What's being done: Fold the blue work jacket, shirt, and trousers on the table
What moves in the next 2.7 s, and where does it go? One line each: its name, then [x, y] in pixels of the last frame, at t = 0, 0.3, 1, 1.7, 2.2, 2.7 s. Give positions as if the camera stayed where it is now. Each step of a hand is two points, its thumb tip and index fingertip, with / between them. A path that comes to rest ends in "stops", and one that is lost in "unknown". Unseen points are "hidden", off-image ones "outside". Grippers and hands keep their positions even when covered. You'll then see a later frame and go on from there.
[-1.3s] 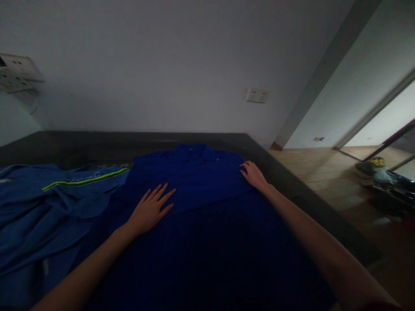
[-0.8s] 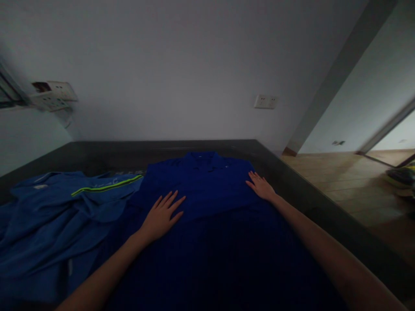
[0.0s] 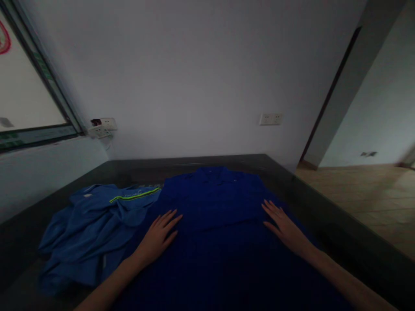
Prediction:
dark blue work shirt with reflective stripe: [215, 235] [215, 235] [222, 240] [220, 250] [232, 250] [233, 254]
left hand: [177, 231]/[183, 217] [176, 234]/[183, 219] [143, 212]/[149, 209] [145, 212]/[148, 205] [169, 202]/[165, 199] unknown
right hand: [264, 224]/[261, 206] [265, 233]/[261, 215] outside outside outside outside

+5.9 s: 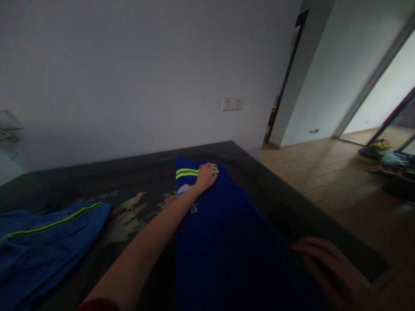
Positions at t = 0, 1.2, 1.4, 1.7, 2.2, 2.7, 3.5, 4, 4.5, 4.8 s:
dark blue work shirt with reflective stripe: [224, 238] [207, 219] [207, 219] [207, 219] [207, 219] [205, 215] [205, 213] [206, 216] [206, 223] [211, 225]
left hand: [215, 172]/[217, 168] [202, 179]/[200, 172] [202, 179]/[199, 171] [191, 168]/[189, 161] [193, 169]/[189, 163] [176, 159]/[177, 161] [181, 154]/[180, 152] [180, 156]/[178, 153] [190, 166]/[186, 161] [189, 163]/[191, 158]
right hand: [294, 249]/[283, 240] [206, 168]/[208, 162] [210, 170]/[213, 165] [210, 170]/[213, 164] [210, 170]/[213, 164] [210, 170]/[213, 165] [211, 170]/[213, 165] [214, 167]/[216, 164] [214, 167]/[216, 164] [208, 168]/[210, 163]

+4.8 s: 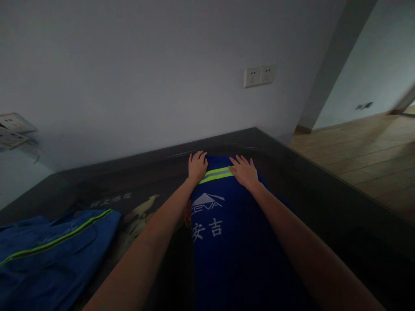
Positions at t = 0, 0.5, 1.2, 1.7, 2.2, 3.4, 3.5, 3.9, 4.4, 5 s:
dark blue work shirt with reflective stripe: [237, 240] [237, 240] [245, 247] [234, 247] [231, 247] outside outside outside outside outside
left hand: [206, 159]/[207, 152] [223, 183]/[224, 173] [200, 176]/[192, 178] [182, 175]/[177, 174] [179, 178]/[173, 165] outside outside outside outside/[343, 304] outside
right hand: [230, 166]/[231, 158] [231, 167]/[232, 161] [252, 174]/[257, 174] [232, 166]/[235, 164] [230, 168]/[230, 158] [293, 301]/[269, 260] [298, 301]/[275, 265] outside unknown

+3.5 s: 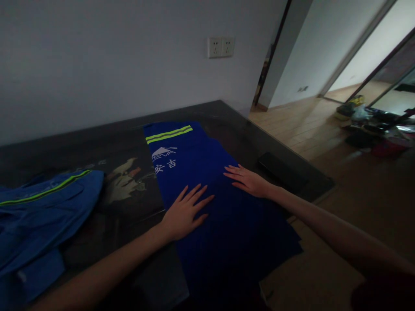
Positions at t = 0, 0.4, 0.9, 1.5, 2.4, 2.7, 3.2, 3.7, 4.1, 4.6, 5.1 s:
dark blue work shirt with reflective stripe: [207, 199] [207, 199] [207, 200] [213, 199] [211, 195] [213, 195] [210, 195] [208, 194] [209, 195] [210, 205] [210, 210]
left hand: [206, 215]/[214, 197] [215, 190]/[226, 184] [249, 184]/[250, 181] [258, 176]/[257, 177] [232, 159]/[230, 149] [228, 151]/[225, 141] [228, 158]/[231, 144] [201, 233]/[212, 215] outside/[218, 305] outside outside
right hand: [231, 184]/[222, 174] [275, 200]/[272, 202] [290, 237]/[295, 242] [305, 237]/[312, 240] [288, 224]/[284, 209] [289, 226]/[280, 214] [288, 226]/[282, 209] [289, 232]/[285, 210] [294, 231]/[295, 213] [291, 231]/[288, 215] [289, 231]/[287, 221]

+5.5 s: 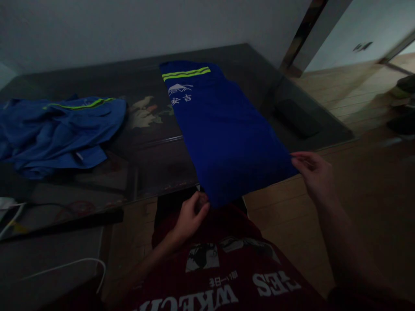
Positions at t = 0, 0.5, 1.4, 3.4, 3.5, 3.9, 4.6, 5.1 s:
dark blue work shirt with reflective stripe: [222, 126] [222, 129] [223, 133] hidden hidden [246, 132] [223, 128] [220, 123]
left hand: [210, 204]/[210, 204] [214, 190]/[219, 200] [202, 210]/[204, 214] unknown
right hand: [291, 160]/[292, 155] [290, 159]/[292, 149] [309, 158]/[308, 149] unknown

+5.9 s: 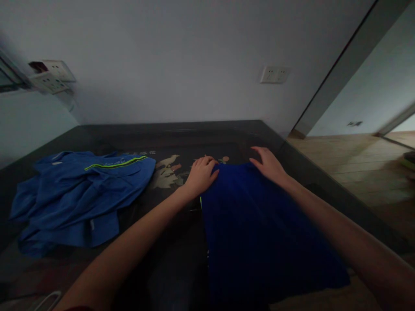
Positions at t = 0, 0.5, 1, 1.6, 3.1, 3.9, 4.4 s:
dark blue work shirt with reflective stripe: [253, 223] [253, 223] [253, 222] [252, 220] [239, 188] stops
left hand: [218, 172]/[218, 165] [223, 188]/[225, 175] [203, 173]/[205, 163] [208, 171]/[205, 169] [227, 188]/[229, 177] [206, 217]/[205, 198] [215, 229]/[210, 200]
right hand: [250, 161]/[250, 150] [240, 178]/[237, 168] [257, 170]/[256, 162] [266, 185]/[265, 179] [248, 197]/[243, 183] [300, 206]/[299, 196] [300, 224]/[299, 202]

